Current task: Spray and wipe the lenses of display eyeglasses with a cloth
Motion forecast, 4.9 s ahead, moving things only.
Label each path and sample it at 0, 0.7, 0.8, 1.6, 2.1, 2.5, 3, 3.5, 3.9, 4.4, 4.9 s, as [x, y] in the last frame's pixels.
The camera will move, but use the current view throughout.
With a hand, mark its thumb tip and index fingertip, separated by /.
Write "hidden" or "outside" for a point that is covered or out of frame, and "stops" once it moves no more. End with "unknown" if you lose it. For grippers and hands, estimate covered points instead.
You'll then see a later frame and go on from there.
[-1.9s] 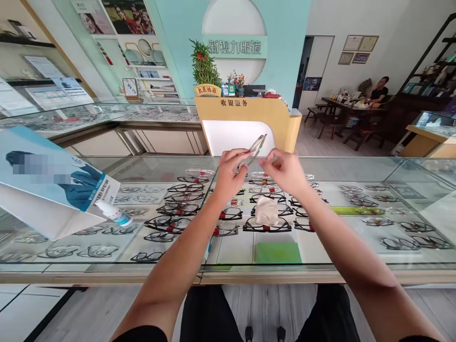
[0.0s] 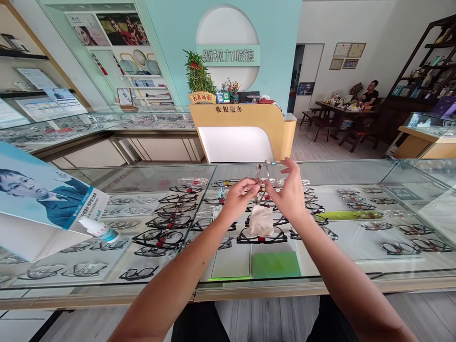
clear-framed eyeglasses: [262, 179] [243, 166] [236, 162] [271, 171] [284, 165] [283, 165] [285, 163] [281, 165] [273, 171] [273, 171] [267, 176]
small white spray bottle: [98, 230] [98, 230] [98, 230] [98, 230] [98, 230] [113, 214] [130, 195] [235, 181] [239, 186] [243, 182] [242, 184]
left hand: [261, 186]/[259, 188] [243, 173]/[242, 176] [238, 169]/[236, 173] [250, 185]/[250, 176] [120, 224]/[60, 225] unknown
right hand: [268, 181]/[282, 159] [274, 179]/[273, 180] [273, 182]/[272, 185] [260, 185]/[258, 180] [275, 173]/[268, 171] [276, 172]/[270, 171] [277, 170]/[270, 171] [275, 172]/[268, 176] [268, 177]/[264, 185] [267, 178]/[263, 185] [264, 181]/[258, 189]

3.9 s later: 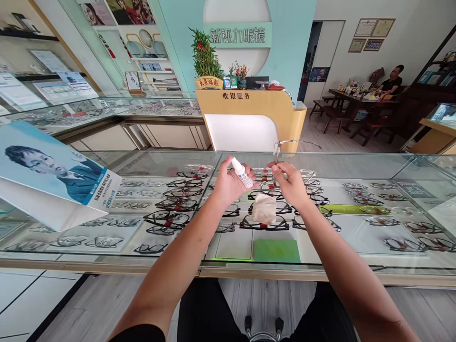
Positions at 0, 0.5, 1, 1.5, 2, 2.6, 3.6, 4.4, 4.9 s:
clear-framed eyeglasses: [278, 160] [278, 160] [271, 164] [265, 172] [262, 173] [274, 164] [276, 164] [278, 161] [279, 161]
small white spray bottle: [242, 173] [247, 169] [245, 170] [243, 172] [247, 172] [251, 175] [211, 172] stops
left hand: [228, 147]/[244, 172] [247, 159]/[251, 165] [240, 154]/[252, 167] [243, 158]/[248, 172] [250, 163]/[250, 176] [252, 168]/[251, 178] [215, 173]/[213, 169] [262, 199]/[250, 204] [257, 194]/[255, 197]
right hand: [272, 165]/[267, 174] [271, 166]/[266, 173] [268, 169]/[261, 177] [263, 174]/[255, 185] [260, 175]/[253, 188] [273, 162]/[264, 172] [276, 162]/[266, 169] [278, 158]/[268, 168] [279, 158]/[269, 168]

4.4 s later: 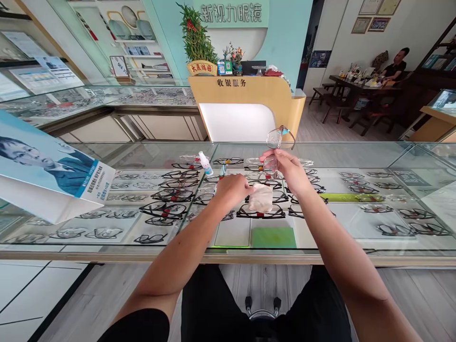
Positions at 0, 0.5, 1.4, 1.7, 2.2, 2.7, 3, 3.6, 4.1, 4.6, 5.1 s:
clear-framed eyeglasses: [274, 150] [274, 150] [257, 164] [257, 165] [257, 166] [256, 166] [255, 167] [253, 167] [255, 166] [255, 168] [255, 170]
beige cleaning cloth: [261, 199] [259, 194] [242, 153] [243, 149] [249, 154] [247, 156] [243, 156] [242, 157] [244, 158] [242, 160] [242, 161]
left hand: [258, 189]/[246, 194] [253, 184]/[251, 187] [239, 152]/[233, 155] [244, 157]/[237, 160] [251, 159]/[237, 154] [252, 159]/[248, 170] [250, 161]/[252, 163] [249, 162]/[249, 155] [253, 165]/[251, 167] [254, 167]/[251, 168] [258, 168]/[254, 163]
right hand: [274, 147]/[263, 157] [274, 147]/[264, 157] [253, 165]/[246, 178] [254, 162]/[246, 176] [251, 167]/[245, 182] [252, 169]/[246, 184] [250, 168]/[244, 184] [249, 171]/[242, 184] [254, 168]/[249, 184] [252, 169]/[248, 183] [251, 172]/[245, 186]

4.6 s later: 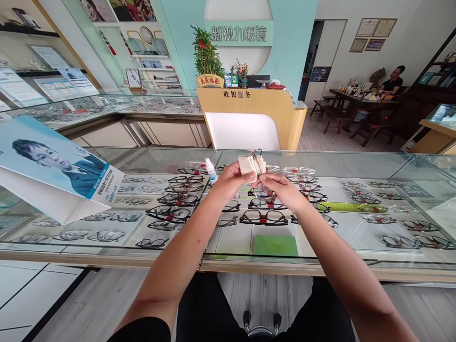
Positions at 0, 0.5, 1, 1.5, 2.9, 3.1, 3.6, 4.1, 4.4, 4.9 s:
clear-framed eyeglasses: [259, 175] [260, 177] [256, 178] [263, 177] [259, 179] [257, 178] [273, 160] [267, 165] stops
beige cleaning cloth: [251, 166] [250, 167] [243, 166] [252, 165] [245, 165] [242, 167] [257, 172] [259, 178] stops
left hand: [259, 174]/[255, 175] [263, 175]/[259, 169] [250, 160]/[253, 174] [259, 174]/[256, 166] [255, 166]/[253, 172] [246, 159]/[250, 170] [254, 164]/[260, 167] [262, 170]/[268, 173] [265, 173]/[271, 173] [266, 176]/[267, 175]
right hand: [257, 176]/[253, 189] [256, 178]/[249, 191] [251, 183]/[245, 199] [261, 172]/[257, 189] [255, 179]/[251, 200] [256, 176]/[250, 195] [278, 158]/[266, 170] [269, 166]/[254, 172] [266, 169]/[251, 174] [266, 168]/[251, 172]

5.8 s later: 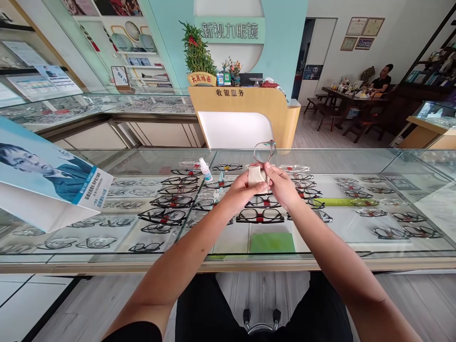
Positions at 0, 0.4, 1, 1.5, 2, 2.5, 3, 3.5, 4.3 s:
clear-framed eyeglasses: [264, 162] [259, 162] [261, 161] [265, 164] [261, 163] [261, 163] [262, 162] [268, 158] [260, 174]
beige cleaning cloth: [256, 176] [247, 172] [251, 175] [256, 178] [251, 177] [258, 178] [253, 177] [239, 182] [240, 179]
left hand: [269, 185]/[267, 173] [258, 169]/[257, 173] [257, 170]/[262, 175] [269, 185]/[263, 186] [256, 169]/[261, 169] [271, 187]/[267, 173] [254, 167]/[261, 171] [255, 173]/[244, 189] [266, 186]/[254, 158]
right hand: [265, 162]/[253, 173] [258, 170]/[242, 170] [261, 167]/[252, 165] [259, 168]/[254, 170] [259, 168]/[250, 172] [264, 164]/[255, 174] [264, 165]/[255, 170] [277, 160]/[274, 177] [272, 163]/[272, 190]

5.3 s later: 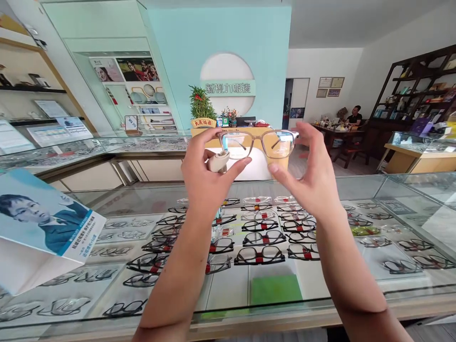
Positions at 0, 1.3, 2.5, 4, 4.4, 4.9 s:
beige cleaning cloth: [218, 162] [227, 170] [228, 173] [225, 170] stops
right hand: [273, 163]/[292, 120] [272, 163]/[294, 125] [268, 164]/[286, 138] [266, 164]/[284, 139] [269, 160]/[286, 127] [268, 161]/[285, 123]

